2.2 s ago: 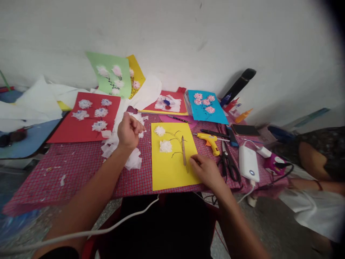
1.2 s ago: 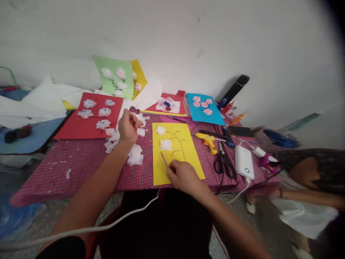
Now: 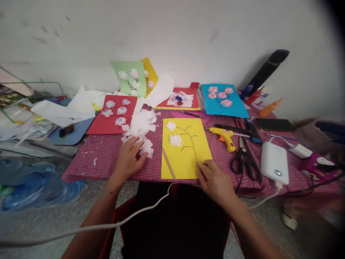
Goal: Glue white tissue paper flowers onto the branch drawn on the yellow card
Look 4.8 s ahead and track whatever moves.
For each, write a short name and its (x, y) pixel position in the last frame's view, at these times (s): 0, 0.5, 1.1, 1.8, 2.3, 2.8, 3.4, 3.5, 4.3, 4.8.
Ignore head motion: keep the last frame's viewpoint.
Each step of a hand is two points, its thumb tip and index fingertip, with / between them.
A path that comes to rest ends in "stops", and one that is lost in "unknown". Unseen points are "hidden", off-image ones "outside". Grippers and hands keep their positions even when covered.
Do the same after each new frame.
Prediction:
left hand: (144, 154)/(144, 143) (146, 143)/(147, 141) (147, 138)/(147, 135) (145, 141)/(144, 141) (142, 140)/(142, 140) (142, 141)/(142, 140) (140, 141)/(139, 139) stops

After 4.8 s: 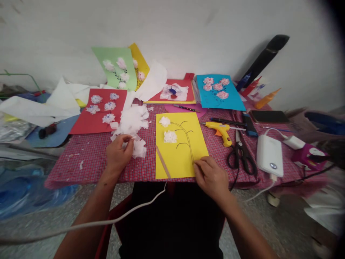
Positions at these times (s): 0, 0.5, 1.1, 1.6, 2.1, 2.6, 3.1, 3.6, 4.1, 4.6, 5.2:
metal tweezers: (163, 163) (163, 163) (166, 151) (170, 156) (173, 158) (176, 159) (175, 158) (174, 158) (175, 158) (173, 161) (173, 163)
small white tissue paper piece: hidden (133, 139) (142, 136) (156, 144) (162, 145) (166, 146) (165, 145) (163, 144) (164, 146) (163, 152) (162, 152)
left hand: (131, 140)/(130, 138) (132, 140)/(132, 135) (145, 137)/(146, 134) (159, 146)/(162, 143) (161, 142)/(166, 141) (164, 150)/(169, 141) (163, 150)/(166, 138) (163, 149)/(161, 141) (161, 148)/(164, 142) (162, 151)/(162, 149) (162, 147)/(159, 151)
right hand: (196, 166)/(195, 164) (180, 164)/(180, 160) (169, 157)/(168, 158) (173, 159)/(172, 159) (176, 160)/(175, 161) (177, 164)/(180, 162) (176, 163)/(179, 163) (175, 163)/(178, 163) (176, 164)/(179, 164) (177, 167)/(178, 168) (175, 173)/(174, 166)

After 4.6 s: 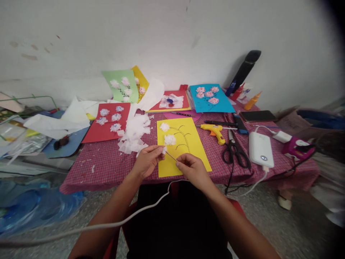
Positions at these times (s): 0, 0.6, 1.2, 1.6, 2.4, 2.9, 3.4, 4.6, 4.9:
metal tweezers: (174, 158) (173, 160) (174, 156) (174, 155) (187, 144) (177, 159) (174, 156) stops
small white tissue paper piece: (164, 150) (164, 151) (164, 147) (164, 147) (178, 135) (171, 147) (164, 144) (163, 146) (162, 146)
left hand: (163, 149)/(163, 148) (163, 146)/(161, 151) (157, 142)/(161, 145) (162, 144)/(164, 144) (165, 147)/(166, 146) (171, 148)/(172, 151) (164, 148)/(162, 144) (162, 145)/(160, 144) (163, 148)/(161, 144)
right hand: (177, 163)/(178, 164) (176, 168)/(175, 163) (180, 163)/(178, 163) (183, 160)/(181, 163) (190, 147)/(189, 149) (175, 159)/(178, 161) (178, 164)/(178, 165) (181, 164)/(181, 165) (182, 164)/(182, 166)

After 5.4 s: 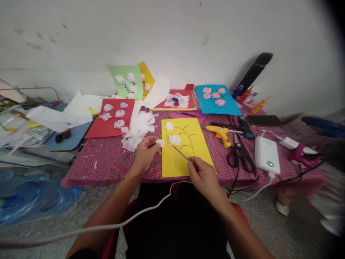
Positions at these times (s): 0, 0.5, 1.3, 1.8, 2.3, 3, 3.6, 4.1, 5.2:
metal tweezers: (182, 154) (163, 153) stops
small white tissue paper piece: (160, 142) (155, 119) (158, 124) (159, 124) (159, 124) (162, 127) stops
yellow hot glue gun: (220, 132) (220, 132) (220, 132) (230, 121) (219, 122) (204, 122) (202, 120) stops
left hand: (160, 145)/(158, 140) (155, 119)/(152, 116) (159, 126)/(157, 122) (160, 126)/(158, 122) (159, 126)/(158, 123) (162, 129)/(161, 125) stops
right hand: (190, 164)/(187, 162) (165, 160)/(166, 153) (221, 138)/(225, 139) (226, 131)/(228, 128) (211, 128)/(213, 132) (201, 129)/(204, 132) (200, 127)/(205, 130) (200, 127)/(205, 130) (199, 128)/(201, 130)

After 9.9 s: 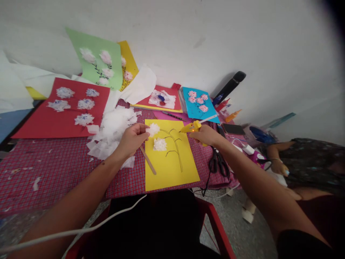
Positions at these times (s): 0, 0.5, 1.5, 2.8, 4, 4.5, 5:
yellow hot glue gun: (194, 128) (192, 129) (194, 128) (189, 126) (189, 129) (204, 132) (196, 133)
right hand: (191, 135)/(196, 140) (190, 137)/(194, 140) (192, 136)/(196, 139) (188, 133)/(190, 136) (188, 138)/(190, 140) (204, 133)/(203, 135) (200, 130)/(196, 137)

